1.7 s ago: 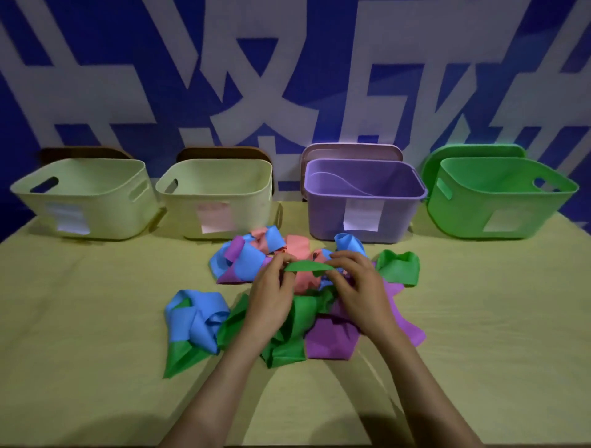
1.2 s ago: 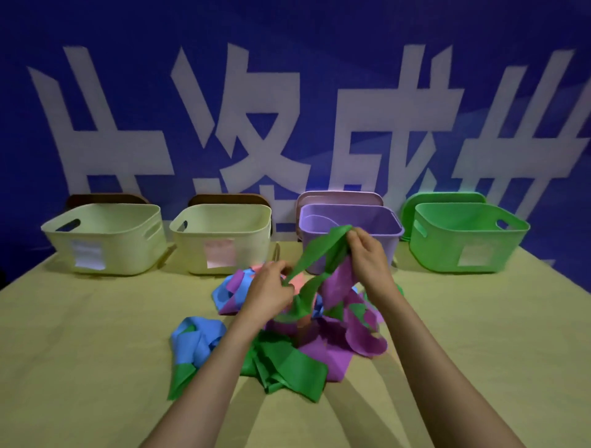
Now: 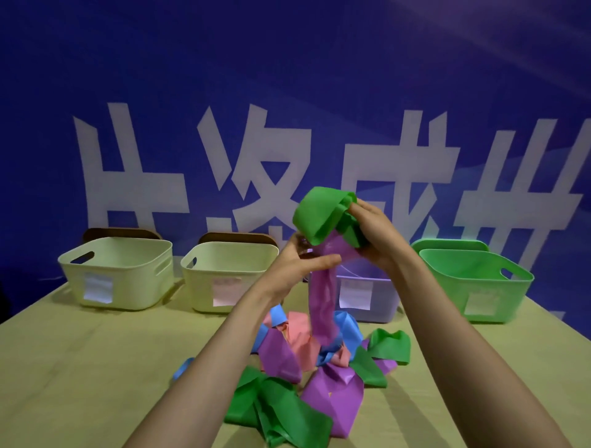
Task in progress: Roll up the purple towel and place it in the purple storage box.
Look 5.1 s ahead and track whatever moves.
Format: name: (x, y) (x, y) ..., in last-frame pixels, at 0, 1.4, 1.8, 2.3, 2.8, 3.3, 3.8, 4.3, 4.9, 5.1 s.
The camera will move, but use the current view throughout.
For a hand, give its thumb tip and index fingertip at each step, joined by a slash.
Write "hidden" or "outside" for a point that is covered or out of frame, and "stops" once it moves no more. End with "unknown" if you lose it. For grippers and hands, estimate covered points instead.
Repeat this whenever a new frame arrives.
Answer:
purple towel band: (325, 282) (274, 248) (315, 272) (302, 250) (292, 273) (305, 271) (308, 286) (323, 279) (332, 261) (336, 258)
green towel band: (326, 214) (291, 277) (345, 290) (316, 277) (317, 294) (317, 276) (304, 281) (318, 300) (326, 312) (329, 314)
left hand: (339, 263)/(324, 236) (269, 225)/(265, 221) (311, 235)/(309, 237) (266, 228)/(269, 231) (296, 234)/(303, 237) (274, 226)/(278, 235) (269, 227)/(278, 228) (297, 262)/(292, 277) (323, 290)/(314, 271) (314, 298)/(311, 305)
right hand: (338, 202)/(327, 202) (345, 297)/(328, 273) (319, 241)/(327, 238) (361, 224)/(354, 227) (323, 242)/(334, 228) (326, 239)/(323, 245) (324, 260)/(332, 266) (351, 238)/(344, 242) (339, 219)/(338, 223) (348, 219)/(346, 223)

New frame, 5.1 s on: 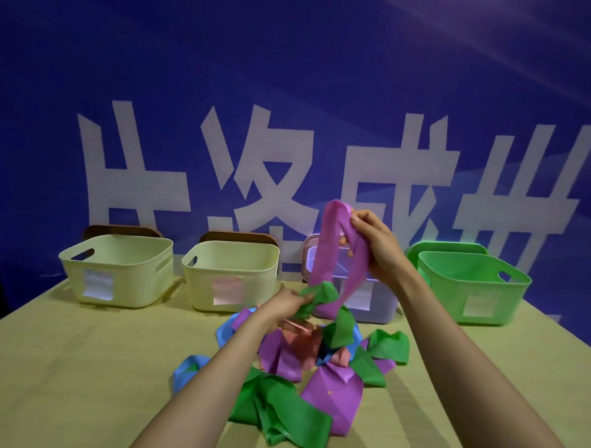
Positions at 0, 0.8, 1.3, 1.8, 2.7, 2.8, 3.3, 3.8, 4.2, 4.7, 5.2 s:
purple towel band: (338, 257) (344, 253) (323, 253) (320, 257) (288, 288) (300, 290) (315, 290) (323, 293) (311, 267) (309, 268) (299, 257)
green towel band: (331, 312) (344, 333) stops
left hand: (315, 297)/(312, 304) (327, 276)/(329, 280) (277, 241)/(282, 238) (268, 243)/(267, 241) (305, 229)/(310, 223) (303, 227)/(306, 220) (306, 231)/(310, 220) (314, 224)/(321, 221) (318, 206)/(316, 212) (249, 256)/(246, 256) (233, 225)/(235, 224)
right hand: (351, 219)/(349, 223) (352, 211)/(352, 214) (357, 239)/(364, 224) (368, 240)/(372, 239) (302, 256)/(315, 242) (317, 249)/(319, 238) (327, 232)/(326, 241) (334, 221)/(329, 231) (322, 276)/(329, 260) (374, 259)/(368, 255) (355, 255)/(350, 260)

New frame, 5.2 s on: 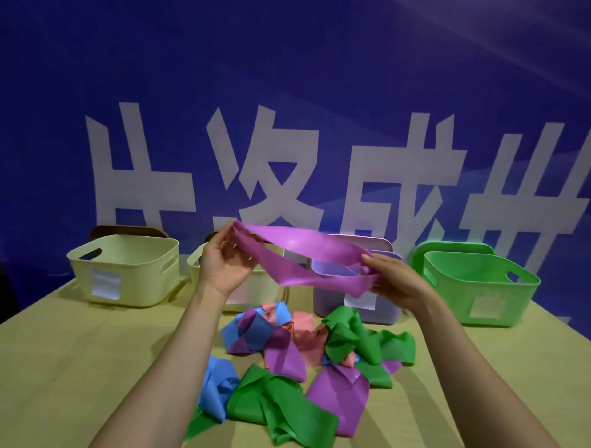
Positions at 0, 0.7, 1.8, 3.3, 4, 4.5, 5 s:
purple towel band: (305, 257) (327, 256) (373, 309) (309, 255) (323, 280) (297, 298) (322, 288)
left hand: (239, 225)/(240, 224) (267, 242)/(261, 251) (348, 279)/(339, 246) (278, 212)/(268, 197) (276, 246)/(281, 242) (318, 233)/(323, 211) (323, 228)/(325, 223)
right hand: (361, 255)/(356, 260) (390, 239)/(383, 226) (354, 243)/(339, 234) (351, 274)/(349, 266) (389, 294)/(386, 293) (338, 240)/(331, 227) (339, 219)/(330, 214)

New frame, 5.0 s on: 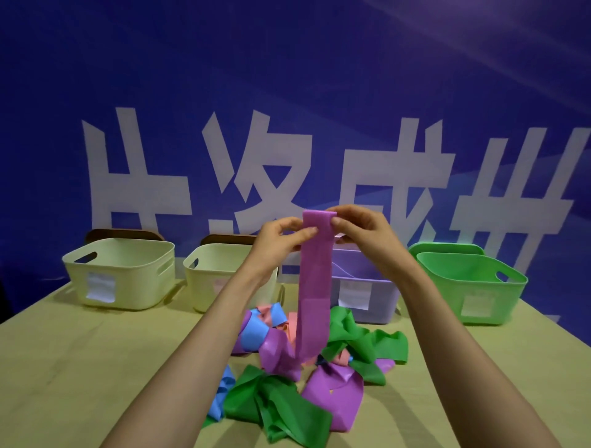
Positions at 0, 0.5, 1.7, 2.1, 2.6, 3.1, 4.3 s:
purple towel band: (315, 286) (320, 281) (320, 415) (322, 419) (321, 422) (317, 423) (318, 426)
left hand: (315, 228)/(317, 223) (330, 243)/(332, 239) (316, 411)/(309, 409) (321, 382)/(301, 342) (322, 332)/(326, 327) (318, 334)/(321, 329) (324, 351)/(325, 342)
right hand: (330, 220)/(322, 215) (326, 202)/(321, 203) (331, 322)/(328, 322) (331, 322)/(326, 322) (330, 332)/(323, 324) (328, 339)/(318, 328) (327, 355)/(331, 337)

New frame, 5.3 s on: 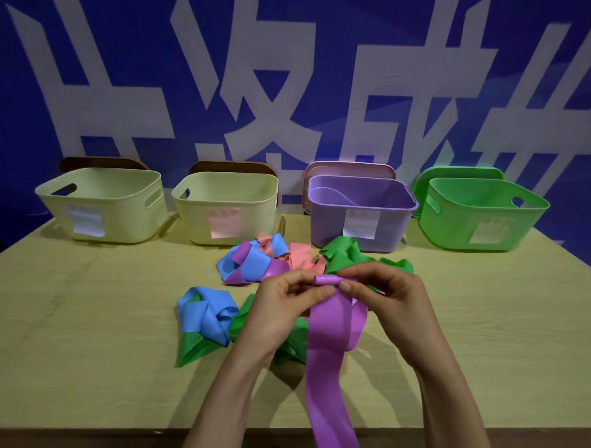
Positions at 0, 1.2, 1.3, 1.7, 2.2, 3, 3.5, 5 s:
purple towel band: (327, 356) (331, 356) (331, 356) (330, 338) (335, 329) (334, 329) (334, 323) (335, 318)
left hand: (331, 290)/(334, 277) (331, 283)/(333, 278) (333, 284)/(335, 275) (331, 285)/(331, 271) (339, 298)/(332, 284) (337, 293)/(333, 273) (333, 298)/(331, 287) (336, 302)/(334, 287)

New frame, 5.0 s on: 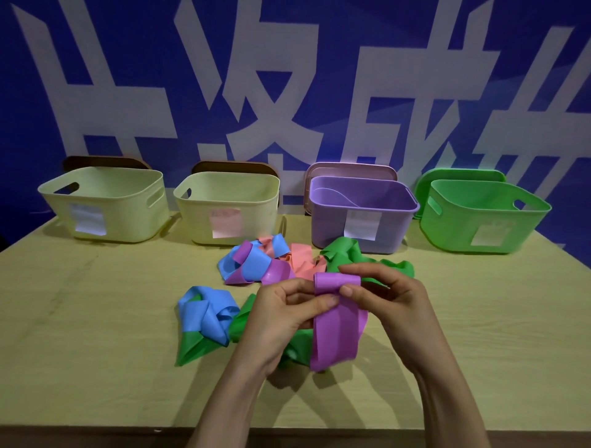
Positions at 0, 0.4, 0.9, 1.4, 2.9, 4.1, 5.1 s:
purple towel band: (335, 319) (333, 320) (334, 314) (337, 309) (332, 295) (323, 259) (343, 167)
left hand: (337, 303)/(334, 288) (334, 290)/(336, 280) (334, 298)/(330, 265) (338, 303)/(335, 285) (323, 273)/(334, 276) (320, 270)/(324, 252) (340, 176)/(344, 167)
right hand: (344, 294)/(339, 271) (338, 306)/(337, 284) (342, 286)/(334, 275) (344, 293)/(343, 270) (341, 292)/(339, 271) (331, 276)/(339, 238) (345, 170)/(347, 162)

